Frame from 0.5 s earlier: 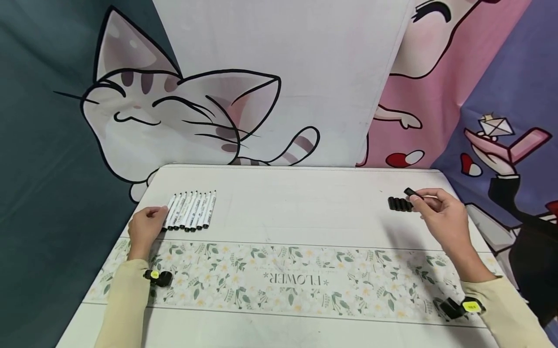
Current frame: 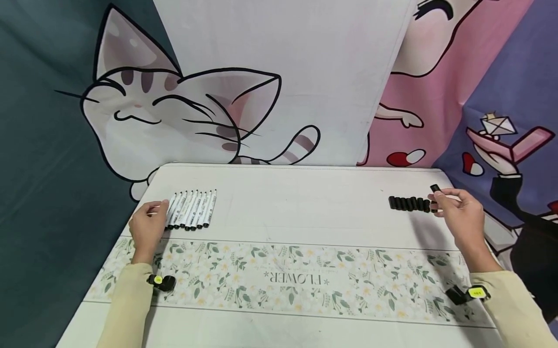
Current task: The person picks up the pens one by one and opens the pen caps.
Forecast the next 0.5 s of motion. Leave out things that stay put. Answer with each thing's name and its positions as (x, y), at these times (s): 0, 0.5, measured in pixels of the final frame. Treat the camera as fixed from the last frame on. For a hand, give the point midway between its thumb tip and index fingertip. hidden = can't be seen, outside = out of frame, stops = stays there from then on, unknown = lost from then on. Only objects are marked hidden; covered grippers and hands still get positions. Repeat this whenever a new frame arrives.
left hand: (160, 203) (183, 204)

